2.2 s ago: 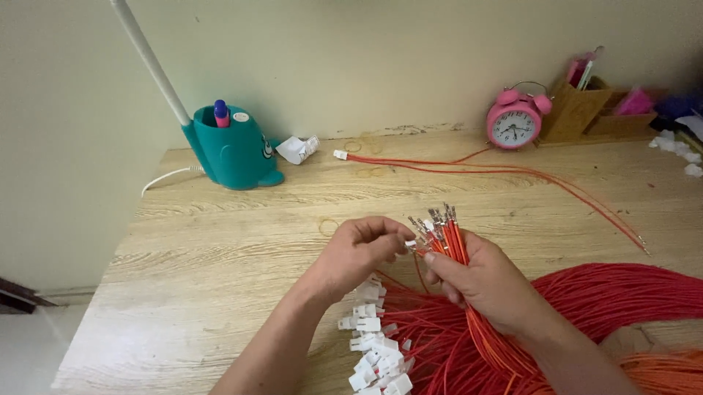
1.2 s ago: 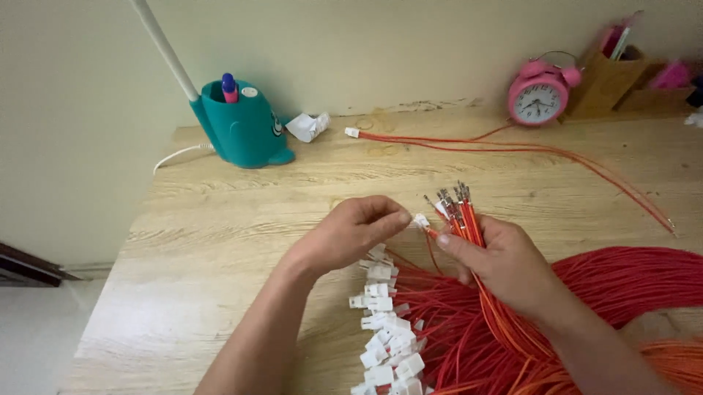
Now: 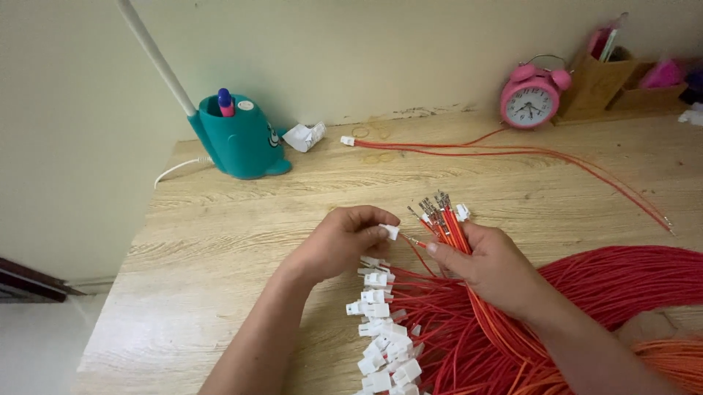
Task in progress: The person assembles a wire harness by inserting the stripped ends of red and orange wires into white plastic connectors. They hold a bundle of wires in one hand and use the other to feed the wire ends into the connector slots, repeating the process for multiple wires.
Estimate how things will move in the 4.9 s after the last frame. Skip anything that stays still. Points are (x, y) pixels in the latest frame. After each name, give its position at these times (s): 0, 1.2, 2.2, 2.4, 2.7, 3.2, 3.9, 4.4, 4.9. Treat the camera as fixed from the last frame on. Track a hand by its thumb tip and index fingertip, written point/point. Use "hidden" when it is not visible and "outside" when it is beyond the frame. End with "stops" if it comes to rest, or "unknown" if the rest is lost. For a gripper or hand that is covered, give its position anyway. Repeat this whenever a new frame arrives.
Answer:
white plastic connector: (390, 232) (400, 226) (414, 234) (415, 235) (414, 239) (416, 242) (416, 230) (423, 230) (426, 235)
left hand: (385, 234)/(396, 226) (400, 233)/(406, 213) (416, 245)/(420, 222) (417, 246)/(421, 223) (417, 248)/(422, 228) (414, 243)/(420, 230) (412, 234)/(420, 219) (416, 229)/(424, 221) (422, 236)/(427, 231)
right hand: (429, 244)/(434, 257) (434, 235)/(441, 254) (440, 236)/(439, 248) (442, 241)/(442, 250) (441, 240)/(444, 249) (442, 242)/(442, 251) (439, 236)/(439, 242) stops

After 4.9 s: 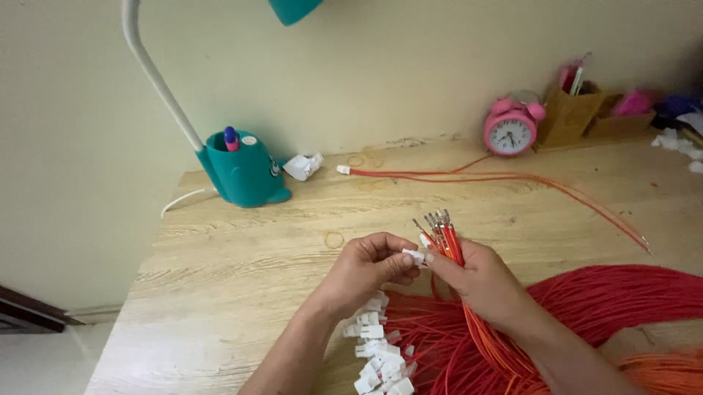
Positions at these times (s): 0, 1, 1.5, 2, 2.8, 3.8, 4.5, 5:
white plastic connector: (414, 258) hidden hidden (386, 276) hidden hidden hidden hidden
white plastic connector: hidden hidden hidden hidden hidden (386, 237) (392, 247) (392, 251)
left hand: (411, 258)/(416, 254) (408, 236)/(410, 228) (405, 236)/(406, 243) (409, 290)/(409, 282) (388, 263)/(385, 252) (385, 243)/(393, 225) (387, 248)/(400, 240) (389, 253)/(398, 243)

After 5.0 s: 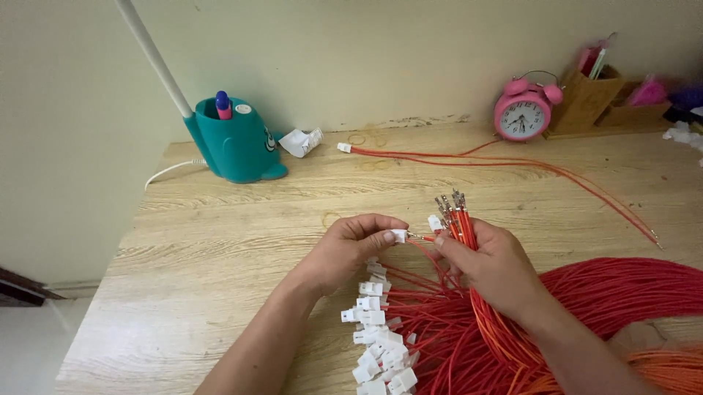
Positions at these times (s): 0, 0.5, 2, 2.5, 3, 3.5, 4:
white plastic connector: (398, 235) (396, 233) (411, 242) (417, 243) hidden hidden hidden
left hand: (395, 236)/(405, 226) (395, 237)/(402, 223) (413, 248)/(418, 235) (419, 249)/(425, 235) (403, 239)/(406, 229) (430, 237)/(430, 235) (413, 240)/(413, 239)
right hand: (434, 242)/(438, 254) (433, 241)/(439, 253) (438, 245)/(438, 252) (436, 242)/(436, 252) (430, 253)/(431, 254) (423, 259)/(427, 256) (430, 247)/(433, 257)

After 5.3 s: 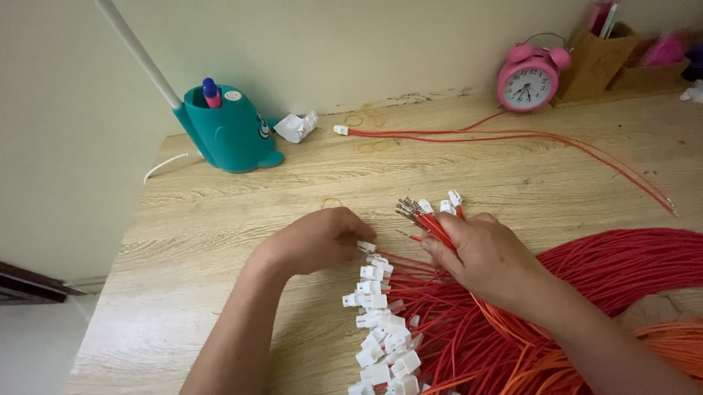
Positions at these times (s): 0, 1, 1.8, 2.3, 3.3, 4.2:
bundle of orange wires with metal terminals: (505, 318) (502, 312) (501, 318) (502, 319) (497, 306) (493, 305)
white plastic connector: (366, 246) (384, 217) (395, 220) (399, 222) (408, 228) (408, 229)
left hand: (360, 257)/(375, 240) (380, 219)/(388, 207) (392, 220)/(400, 210) (394, 221)/(404, 211) (410, 228)/(417, 217) (410, 205)/(410, 206)
right hand: (428, 241)/(440, 251) (430, 233)/(444, 250) (436, 232)/(445, 246) (435, 229)/(447, 242) (436, 236)/(438, 242) (432, 233)/(431, 236)

